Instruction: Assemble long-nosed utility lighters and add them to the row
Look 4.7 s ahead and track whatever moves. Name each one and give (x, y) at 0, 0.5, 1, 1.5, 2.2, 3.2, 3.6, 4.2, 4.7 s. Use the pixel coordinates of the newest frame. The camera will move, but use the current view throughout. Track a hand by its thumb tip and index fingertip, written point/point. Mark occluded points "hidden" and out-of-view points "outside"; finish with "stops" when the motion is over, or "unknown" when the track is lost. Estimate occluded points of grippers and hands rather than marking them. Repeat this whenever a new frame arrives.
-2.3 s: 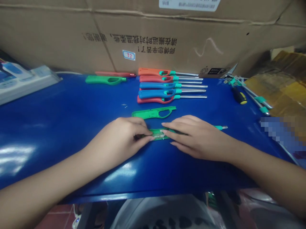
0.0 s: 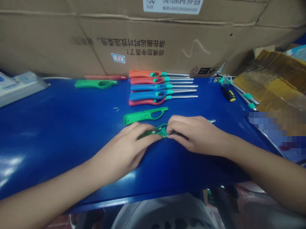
green handle cover half: (145, 115) (145, 115) (145, 115) (145, 115) (145, 115) (145, 115) (151, 117) (158, 119) (156, 130)
left hand: (148, 143)/(162, 137) (148, 142)/(163, 137) (148, 142)/(154, 135) (148, 142)/(154, 134) (146, 142)/(162, 136) (147, 140)/(162, 136) (147, 141)/(163, 137) (144, 132)/(154, 119) (147, 140)/(154, 129)
right hand: (171, 137)/(170, 136) (172, 133)/(168, 133) (171, 144)/(156, 131) (176, 131)/(167, 125) (178, 123)/(179, 125) (173, 123)/(171, 121) (174, 119)/(168, 119) (175, 114)/(176, 114) (168, 137)/(165, 127)

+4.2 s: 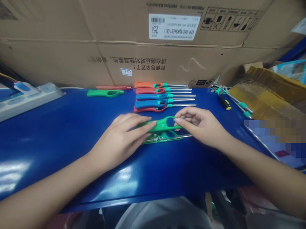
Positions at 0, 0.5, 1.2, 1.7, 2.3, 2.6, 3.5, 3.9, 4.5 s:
green long-nosed lighter body: (165, 137) (163, 139) (162, 139) (162, 139) (163, 136) (163, 135) (162, 137) (161, 143) (163, 136)
green handle cover half: (160, 125) (158, 134) (158, 136) (158, 136) (158, 135) (159, 133) (158, 136) (156, 143) (157, 137)
left hand: (147, 136)/(157, 125) (150, 143)/(156, 134) (149, 145)/(155, 136) (150, 145)/(154, 137) (150, 141)/(155, 133) (151, 140)/(154, 134) (154, 145)/(154, 134) (159, 151)/(156, 144) (154, 145)/(154, 136)
right hand: (175, 120)/(176, 120) (169, 142)/(166, 132) (169, 142)/(165, 133) (169, 141)/(163, 131) (170, 138)/(165, 133) (172, 138)/(173, 134) (171, 137)/(171, 136) (171, 146)/(162, 140) (175, 134)/(174, 132)

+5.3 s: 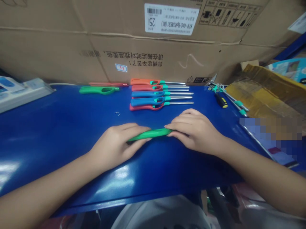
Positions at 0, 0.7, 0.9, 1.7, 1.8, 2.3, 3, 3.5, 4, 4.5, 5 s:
green long-nosed lighter body: (158, 133) (157, 125) (159, 128) (156, 133) (156, 132) (157, 135) (160, 129) (159, 136) (162, 132) stops
green handle cover half: (152, 134) (148, 127) (151, 129) (149, 135) (148, 134) (151, 137) (154, 130) (154, 137) (157, 133) stops
left hand: (148, 140)/(153, 132) (146, 134)/(148, 128) (147, 137)/(150, 130) (149, 142)/(148, 139) (149, 141)/(146, 142) (149, 143)/(153, 136) (150, 139)/(154, 129) (152, 145)/(157, 135) (151, 142)/(156, 127) (148, 141)/(155, 129) (147, 142)/(154, 130)
right hand: (169, 133)/(166, 130) (182, 122)/(185, 122) (173, 128)/(172, 122) (172, 131)/(171, 128) (172, 132)/(171, 128) (171, 134)/(172, 133) (176, 128)/(168, 124) (168, 141)/(169, 136) (167, 140)/(161, 127) (195, 101)/(196, 92) (217, 84)/(219, 73)

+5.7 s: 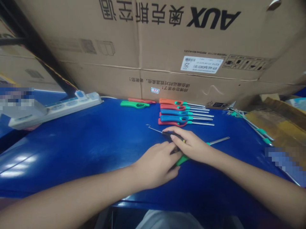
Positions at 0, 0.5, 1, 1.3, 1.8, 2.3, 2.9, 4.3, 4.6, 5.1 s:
green long-nosed lighter body: (184, 158) (200, 156) (201, 153) stops
green handle cover half: (182, 160) (196, 157) (199, 152) stops
black and yellow screwdriver: (173, 135) (203, 120) (213, 124) (210, 127) (214, 130) (220, 136) (217, 137) (219, 135) (227, 129) (222, 131)
tiny silver screw: (149, 127) (168, 127) (181, 139) (173, 144) (175, 150) (178, 158) (179, 159) (184, 155) (183, 150) (185, 153)
left hand: (177, 166)/(182, 158) (184, 167)/(192, 155) (185, 151)/(185, 142) (187, 147)/(184, 145) (184, 152)/(184, 154) (185, 159)/(186, 160) (184, 161)/(184, 162) (188, 163)/(187, 153) (185, 157)/(185, 149) (185, 157)/(186, 157)
right hand: (172, 136)/(162, 132) (210, 113)/(203, 116) (219, 106)/(213, 119) (217, 111)/(208, 123) (219, 115)/(212, 126) (223, 121)/(217, 130) (217, 123)/(213, 132) (208, 147)/(227, 117) (216, 131)/(235, 111) (208, 138)/(225, 113)

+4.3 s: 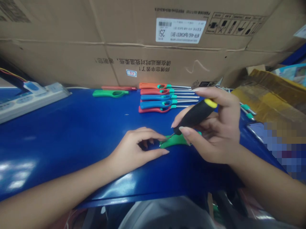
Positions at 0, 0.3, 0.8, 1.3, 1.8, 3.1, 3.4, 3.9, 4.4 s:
green long-nosed lighter body: (177, 140) (177, 140) (177, 140) (177, 140) (180, 140) (178, 140) (179, 141) (185, 138) (186, 135)
green handle cover half: (175, 140) (175, 140) (175, 140) (175, 140) (176, 140) (175, 140) (176, 141) (182, 138) (182, 137)
black and yellow screwdriver: (189, 119) (197, 109) (192, 113) (190, 112) (187, 115) (184, 119) (178, 116) (178, 114) (182, 114)
tiny silver screw: (160, 145) (159, 140) (162, 142) (165, 140) (165, 140) hidden hidden hidden hidden
left hand: (167, 152)/(166, 141) (164, 145)/(163, 137) (163, 146)/(165, 146) (166, 151)/(168, 133) (164, 150)/(169, 137) (163, 150)/(166, 142) (165, 149)/(168, 138) (172, 147)/(177, 137) (173, 146)/(179, 139)
right hand: (181, 134)/(197, 92) (188, 114)/(209, 84) (181, 123)/(198, 89) (179, 125)/(191, 90) (176, 129)/(185, 96) (173, 131)/(184, 100) (179, 124)/(171, 93) (169, 121)/(163, 102) (188, 110)/(171, 93)

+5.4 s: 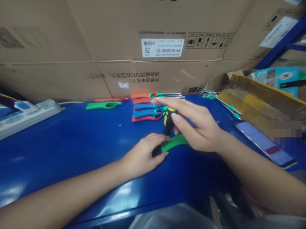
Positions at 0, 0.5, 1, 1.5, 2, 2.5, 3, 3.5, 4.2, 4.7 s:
green long-nosed lighter body: (177, 141) (177, 142) (173, 143) (169, 145) (176, 142) (175, 144) (176, 142) (176, 144) (178, 141) (171, 144)
green handle cover half: (174, 142) (174, 143) (171, 144) (168, 146) (173, 142) (172, 144) (173, 142) (173, 144) (175, 142) (169, 145)
black and yellow screwdriver: (168, 122) (177, 124) (166, 124) (175, 128) (171, 126) (173, 127) (171, 128) (174, 127) (175, 123) (168, 132)
right hand: (174, 119)/(156, 110) (166, 130)/(163, 117) (170, 123)/(151, 115) (163, 131)/(158, 118) (177, 122)/(155, 110) (167, 131)/(159, 117) (171, 132)/(159, 124) (170, 132)/(159, 119) (169, 128)/(163, 120) (168, 135)/(152, 123)

